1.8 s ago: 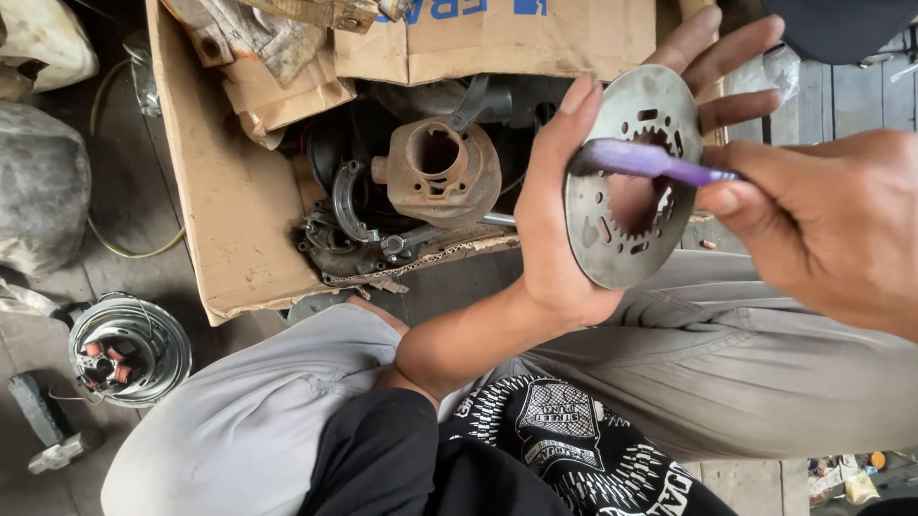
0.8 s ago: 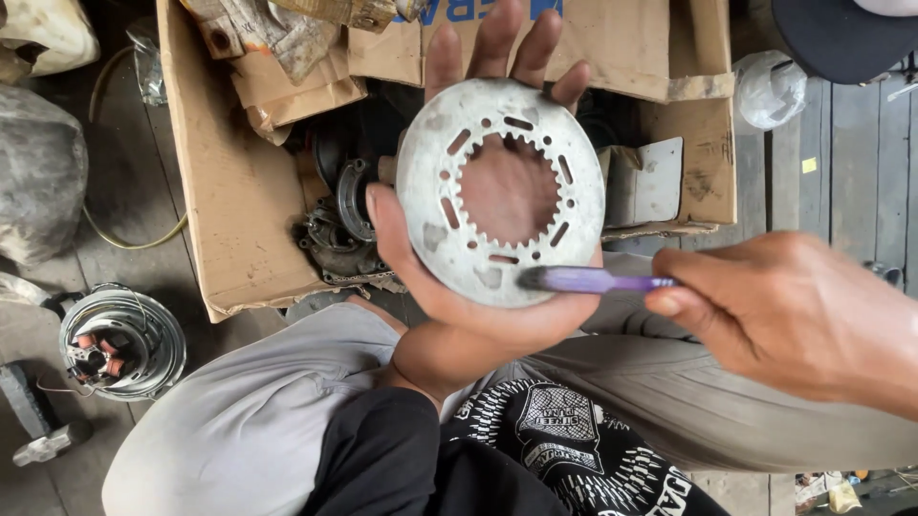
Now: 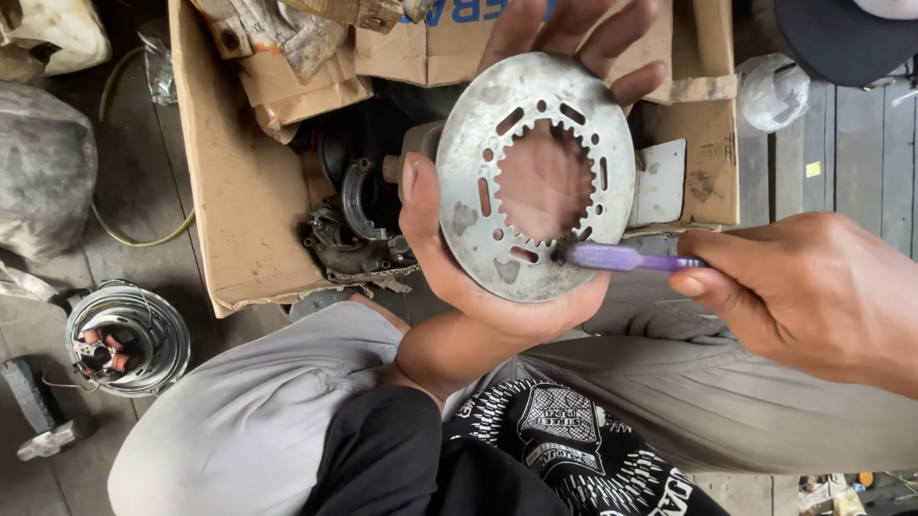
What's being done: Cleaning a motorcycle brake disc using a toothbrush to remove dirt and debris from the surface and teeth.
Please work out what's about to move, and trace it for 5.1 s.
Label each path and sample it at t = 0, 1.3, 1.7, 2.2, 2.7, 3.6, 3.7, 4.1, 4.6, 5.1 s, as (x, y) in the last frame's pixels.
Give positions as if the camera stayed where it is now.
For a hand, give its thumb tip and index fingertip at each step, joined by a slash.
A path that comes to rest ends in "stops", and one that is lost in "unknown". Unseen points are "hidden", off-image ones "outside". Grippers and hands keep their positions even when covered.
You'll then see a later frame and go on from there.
round metal disc with toothed center: (536, 178) (522, 215) (522, 215) (521, 202) (561, 173) (525, 154) (530, 151) (536, 167) (638, 128) (720, 60)
purple toothbrush: (671, 262) (681, 262) (694, 235) (673, 271) (675, 239) (670, 228) (666, 231) (696, 161) (785, 62) (891, 17)
left hand: (603, 234)/(423, 183) (404, 181)/(511, 2) (408, 177)/(522, 3) (412, 175)/(532, 7) (455, 135)/outside (417, 108)/outside (414, 107)/outside (409, 119)/(576, 18) (529, 69)/(638, 20) (669, 67)/(722, 44)
right hand: (681, 277)/(705, 278) (697, 277)/(716, 302) (705, 255)/(740, 289) (688, 288)/(731, 307) (694, 247)/(729, 263) (683, 255)/(732, 288) (705, 252)/(705, 263) (708, 169)/(728, 204) (728, 126)/(739, 173) (844, 31)/(808, 88)

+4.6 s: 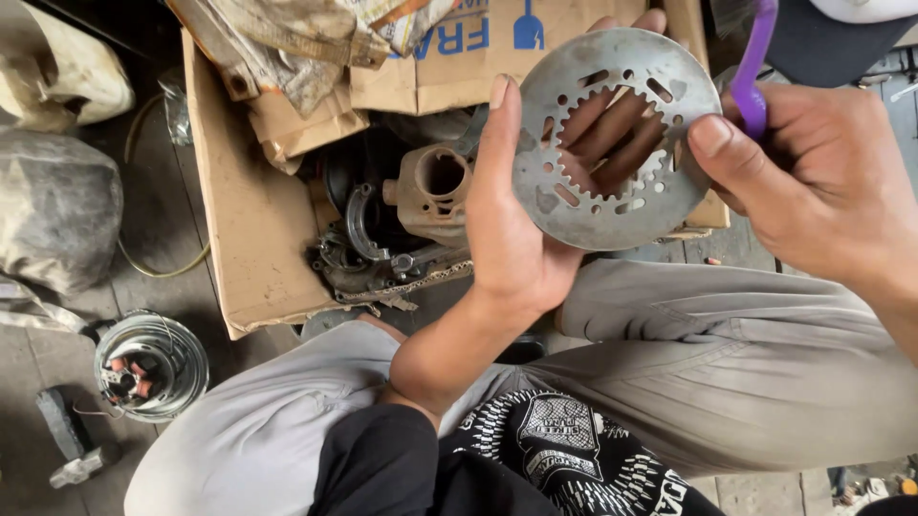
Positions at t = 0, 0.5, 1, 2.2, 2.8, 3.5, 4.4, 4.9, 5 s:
round metal disc with toothed center: (611, 139) (682, 71) (527, 234) (464, 275) (464, 264) (481, 210) stops
purple toothbrush: (750, 69) (846, 21) (637, 187) (619, 281) (638, 241) (659, 181) (670, 193) (659, 243) (680, 211)
left hand: (499, 91)/(599, 40) (625, 83)/(677, 58) (488, 227)/(524, 173) (457, 203)/(466, 242) (442, 188)/(463, 224) (412, 165)/(446, 170) (414, 167)/(457, 148) (426, 171)/(461, 133) (416, 169)/(455, 128)
right hand: (701, 132)/(718, 176) (802, 37)/(775, 92) (657, 198)/(666, 212) (651, 272)/(650, 263) (673, 233)/(669, 232) (690, 190)/(685, 204) (692, 214)/(684, 216) (700, 251)/(682, 244) (708, 228)/(696, 230)

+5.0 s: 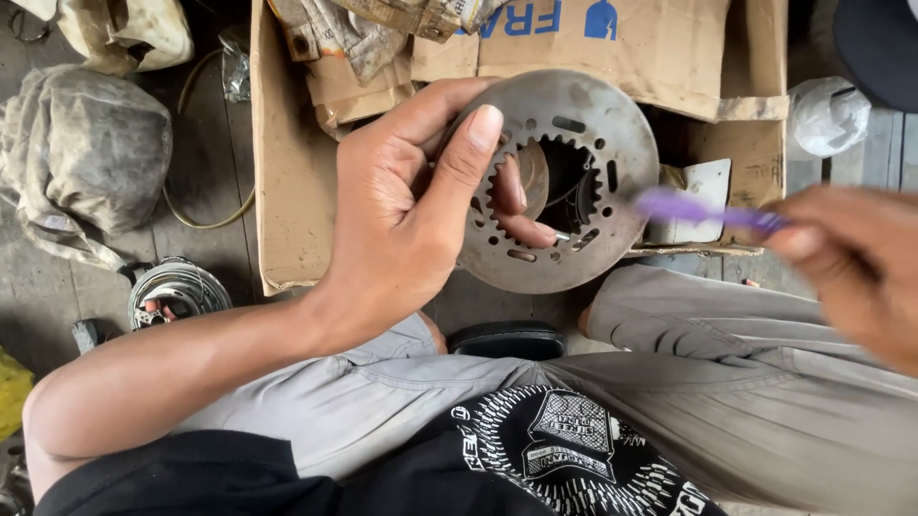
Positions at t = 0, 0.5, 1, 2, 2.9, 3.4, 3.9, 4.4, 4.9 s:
round metal disc with toothed center: (549, 182) (587, 206) (618, 208) (555, 127) (571, 137) (576, 147) (540, 156) (562, 172) (582, 180)
purple toothbrush: (743, 218) (711, 204) (791, 149) (724, 173) (674, 251) (721, 172) (649, 241) (679, 212) (651, 269)
left hand: (495, 128)/(537, 94) (543, 171)/(567, 128) (557, 255)/(578, 170) (513, 181)/(491, 60) (516, 183)/(516, 68) (517, 173)/(523, 90) (495, 171)/(507, 107) (513, 187)/(523, 112) (535, 191)/(547, 120)
right hand: (773, 237)/(756, 241) (700, 247)/(705, 247) (727, 223)/(734, 233) (768, 203)/(741, 184) (731, 268)/(703, 241) (757, 200)/(765, 224) (698, 260)/(725, 274) (730, 231)/(761, 261) (709, 290)/(743, 321)

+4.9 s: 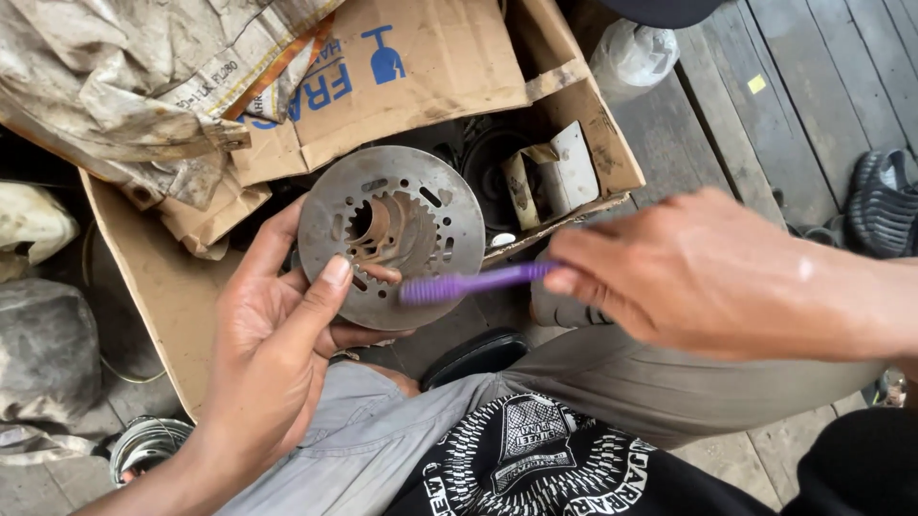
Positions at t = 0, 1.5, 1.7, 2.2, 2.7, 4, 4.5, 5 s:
round metal disc with toothed center: (392, 238) (430, 242) (438, 245) (434, 254) (397, 277) (364, 253) (376, 252) (383, 253)
purple toothbrush: (508, 275) (569, 257) (572, 269) (620, 216) (598, 259) (591, 173) (587, 218) (592, 251)
left hand: (342, 273)/(339, 200) (382, 268)/(385, 198) (391, 274)/(392, 199) (387, 290)/(380, 207) (356, 307)/(342, 223) (329, 290)/(292, 201) (337, 287)/(304, 195) (344, 289)/(310, 196)
right hand: (557, 277)/(608, 286) (619, 265)/(669, 280) (623, 277)/(672, 280) (647, 227)/(653, 237) (633, 258)/(623, 266) (627, 180)/(634, 191) (629, 223)/(626, 231) (624, 258)/(639, 267)

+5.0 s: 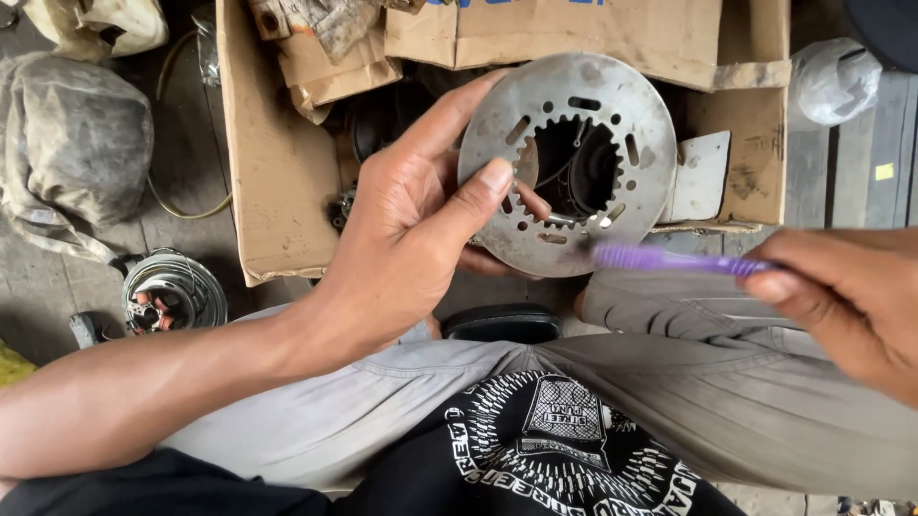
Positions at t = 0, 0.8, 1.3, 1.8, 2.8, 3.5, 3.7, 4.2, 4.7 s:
round metal disc with toothed center: (568, 165) (573, 163) (573, 162) (586, 210) (595, 235) (612, 294) (614, 291) (565, 218) (567, 185)
purple toothbrush: (713, 264) (792, 173) (724, 270) (763, 193) (757, 208) (720, 225) (738, 222) (785, 250) (761, 236)
left hand: (512, 185)/(515, 70) (508, 184)/(511, 68) (507, 183)/(512, 70) (526, 219)/(549, 112) (535, 238)/(578, 138) (555, 283)/(605, 196) (552, 277)/(602, 193) (503, 225)/(540, 108) (498, 199)/(519, 85)
right hand: (753, 282)/(754, 298) (824, 191)/(808, 219) (777, 285)/(755, 289) (800, 225)/(790, 246) (785, 222)/(784, 253) (752, 237)/(754, 262) (766, 234)/(756, 255) (829, 271)/(798, 289) (803, 262)/(790, 266)

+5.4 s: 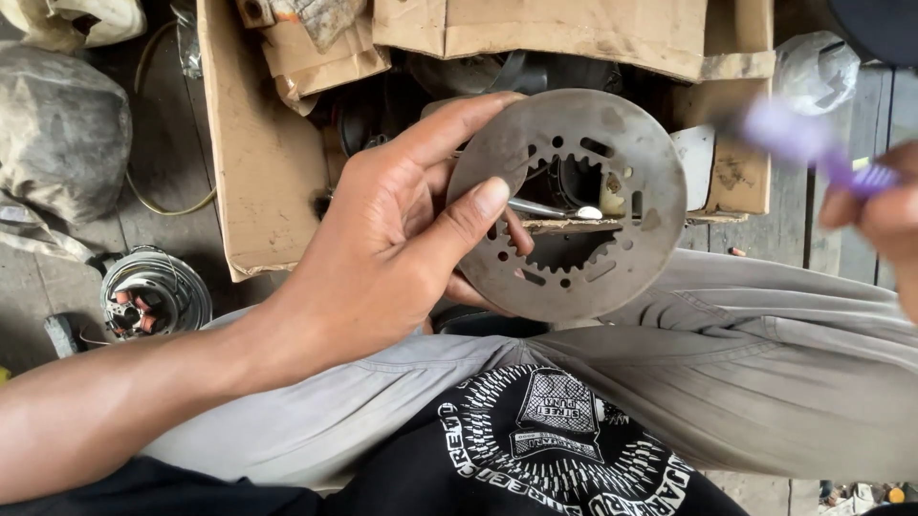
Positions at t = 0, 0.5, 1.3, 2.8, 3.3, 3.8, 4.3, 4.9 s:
round metal disc with toothed center: (567, 205) (548, 201) (564, 194) (582, 191) (592, 175) (617, 198) (592, 159) (599, 140)
purple toothbrush: (846, 169) (748, 175) (758, 253) (692, 277) (734, 285) (732, 272) (758, 231) (678, 266)
left hand: (500, 204)/(526, 101) (494, 205)/(518, 100) (512, 199)/(527, 94) (527, 229)/(537, 112) (537, 232)/(541, 117) (539, 227)/(543, 140) (531, 191)/(495, 202) (534, 180)/(503, 201)
right hand: (873, 191)/(842, 202) (784, 197)/(782, 228) (798, 262)/(779, 254) (727, 289)/(728, 308) (766, 305)/(768, 286) (763, 299)/(767, 264) (806, 259)/(786, 258) (708, 294)/(697, 286)

